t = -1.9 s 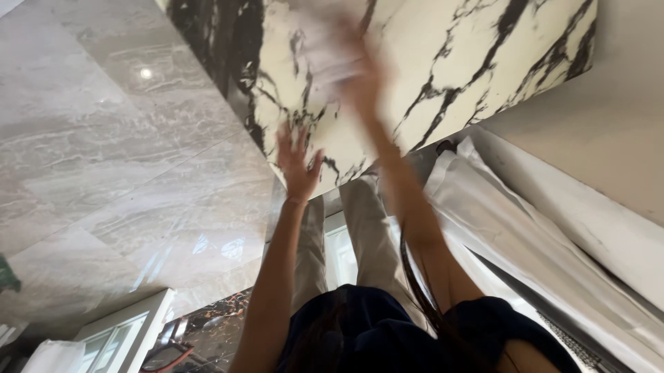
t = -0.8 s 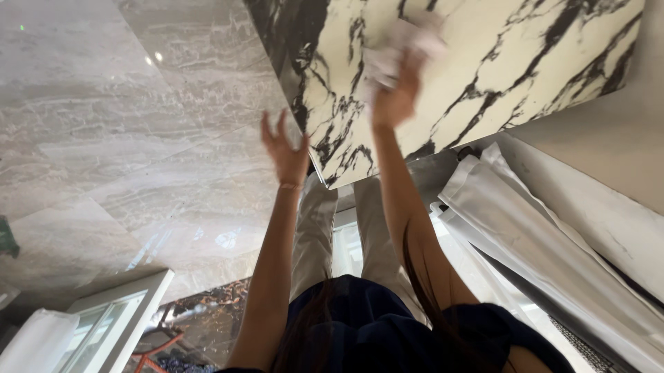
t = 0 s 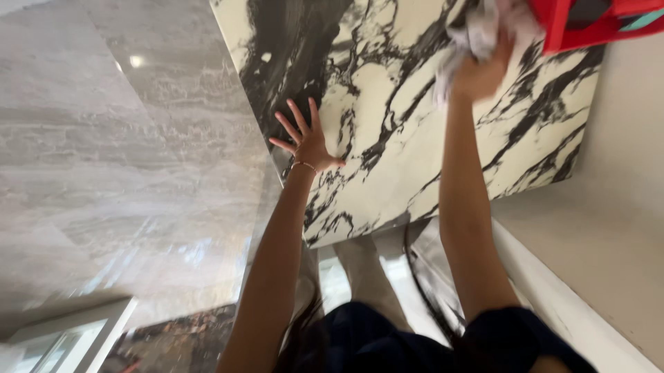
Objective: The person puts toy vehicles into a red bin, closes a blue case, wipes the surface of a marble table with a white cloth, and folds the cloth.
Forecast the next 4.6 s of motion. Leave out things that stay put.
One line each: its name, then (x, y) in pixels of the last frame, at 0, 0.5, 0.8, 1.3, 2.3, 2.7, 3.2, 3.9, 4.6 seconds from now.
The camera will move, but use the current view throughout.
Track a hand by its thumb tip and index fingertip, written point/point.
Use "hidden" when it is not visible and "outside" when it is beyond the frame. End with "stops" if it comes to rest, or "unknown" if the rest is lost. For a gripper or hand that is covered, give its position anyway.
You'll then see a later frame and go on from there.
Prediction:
white cloth: (482, 36) (166, 87) (463, 18) (217, 89) outside outside outside outside outside
left hand: (349, 163)/(307, 98) (348, 158)/(311, 94) (349, 158)/(306, 95) (347, 156)/(306, 95) (346, 158)/(315, 102) (347, 154)/(308, 89) (346, 156)/(311, 97) (344, 154)/(310, 96) (291, 49)/outside
right hand: (468, 47)/(482, 32) (199, 88)/(191, 68) (450, 39)/(469, 13) (262, 49)/(248, 6) (229, 29)/outside outside (205, 4)/outside (282, 8)/outside (345, 32)/outside

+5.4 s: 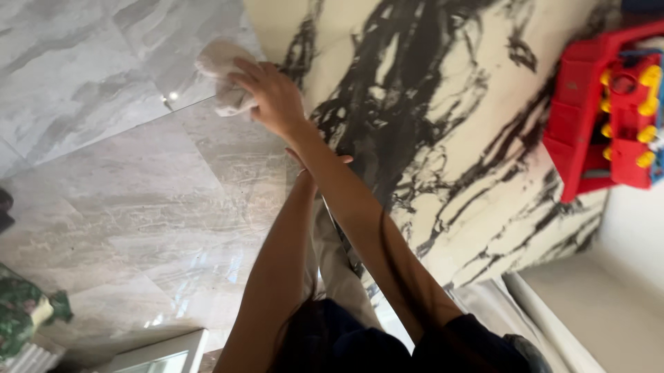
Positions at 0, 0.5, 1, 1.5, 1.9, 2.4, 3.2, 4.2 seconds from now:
white cloth: (228, 78) (530, 90) outside outside outside outside outside outside
left hand: (349, 158)/(314, 127) (354, 146)/(306, 91) (343, 120)/(294, 63) (358, 103)/(295, 42) (351, 110)/(293, 53) (354, 101)/(291, 43) (354, 104)/(294, 48) outside
right hand: (250, 91)/(246, 86) (500, 90)/(537, 85) outside outside outside outside outside outside

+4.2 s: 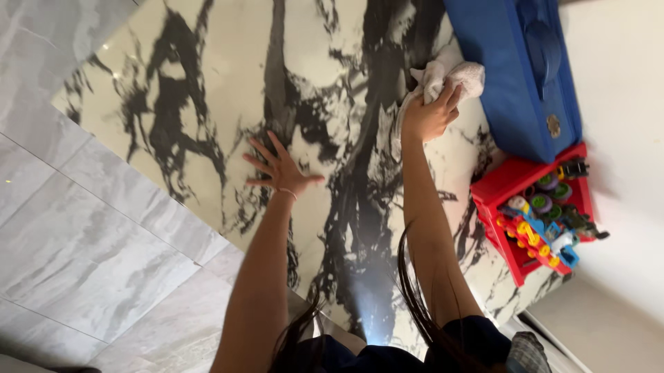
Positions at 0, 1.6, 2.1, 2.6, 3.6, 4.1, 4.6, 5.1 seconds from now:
white cloth: (446, 83) hidden outside hidden hidden (104, 141) (362, 44) (203, 182)
left hand: (327, 176)/(266, 132) (327, 175)/(269, 134) (327, 175)/(273, 134) (325, 176)/(274, 133) (327, 174)/(271, 133) (327, 175)/(280, 131) (324, 179)/(273, 130) (304, 217)/(258, 200)

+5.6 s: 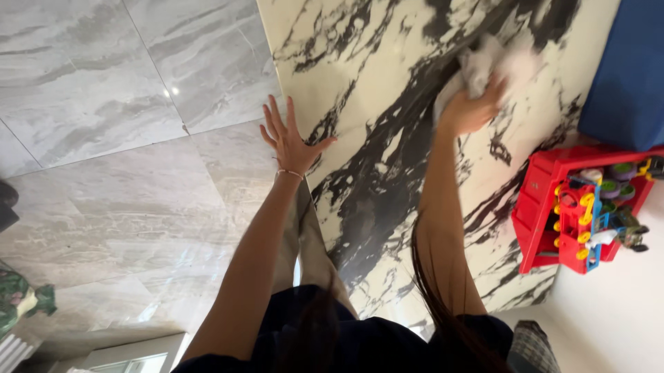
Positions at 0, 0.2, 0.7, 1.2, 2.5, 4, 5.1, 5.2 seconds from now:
white cloth: (490, 70) (357, 86) (407, 27) outside outside (397, 182) (414, 372) outside
left hand: (338, 144)/(292, 100) (324, 163)/(276, 127) (322, 98)/(258, 50) (327, 61)/outside (326, 65)/outside (302, 177)/(292, 155) outside/(373, 307) outside/(375, 340)
right hand: (455, 78)/(475, 63) (369, 92)/(386, 73) (368, 64)/(393, 38) outside outside (414, 204)/(413, 183) outside outside

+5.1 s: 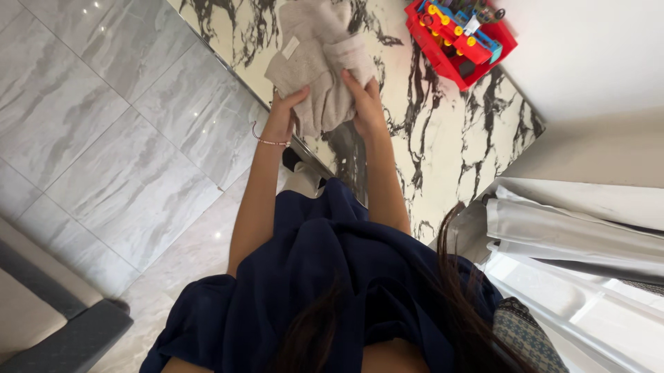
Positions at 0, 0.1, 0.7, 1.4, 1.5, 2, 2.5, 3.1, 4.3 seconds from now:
white cloth: (320, 67) (325, 68) (361, 60) (341, 69) (348, 65) (346, 78) (347, 82) (374, 104) (355, 98)
left hand: (308, 94)/(302, 79) (300, 84)/(295, 70) (346, 95)/(362, 72) (313, 68)/(322, 53) (309, 72)/(322, 57) (267, 71)/(281, 53) (259, 63)/(280, 41) (360, 76)/(379, 64) (274, 63)/(299, 56)
right hand: (346, 72)/(347, 63) (357, 74)/(359, 62) (361, 80)/(388, 49) (388, 79)/(359, 70) (412, 79)/(380, 60) (422, 90)/(398, 75) (432, 98)/(411, 83) (394, 106)/(390, 89) (457, 93)/(444, 98)

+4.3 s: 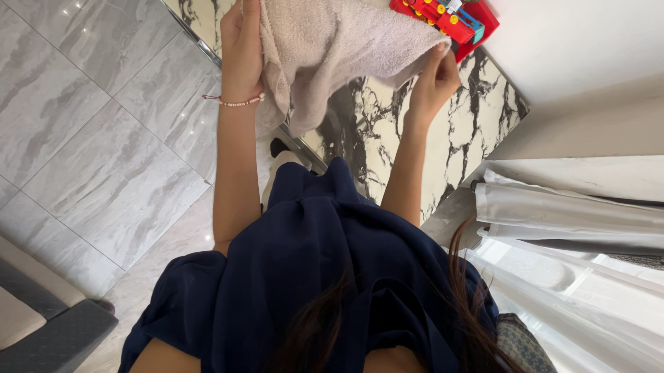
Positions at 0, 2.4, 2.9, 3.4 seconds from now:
white cloth: (337, 50) hidden (371, 89) (392, 95)

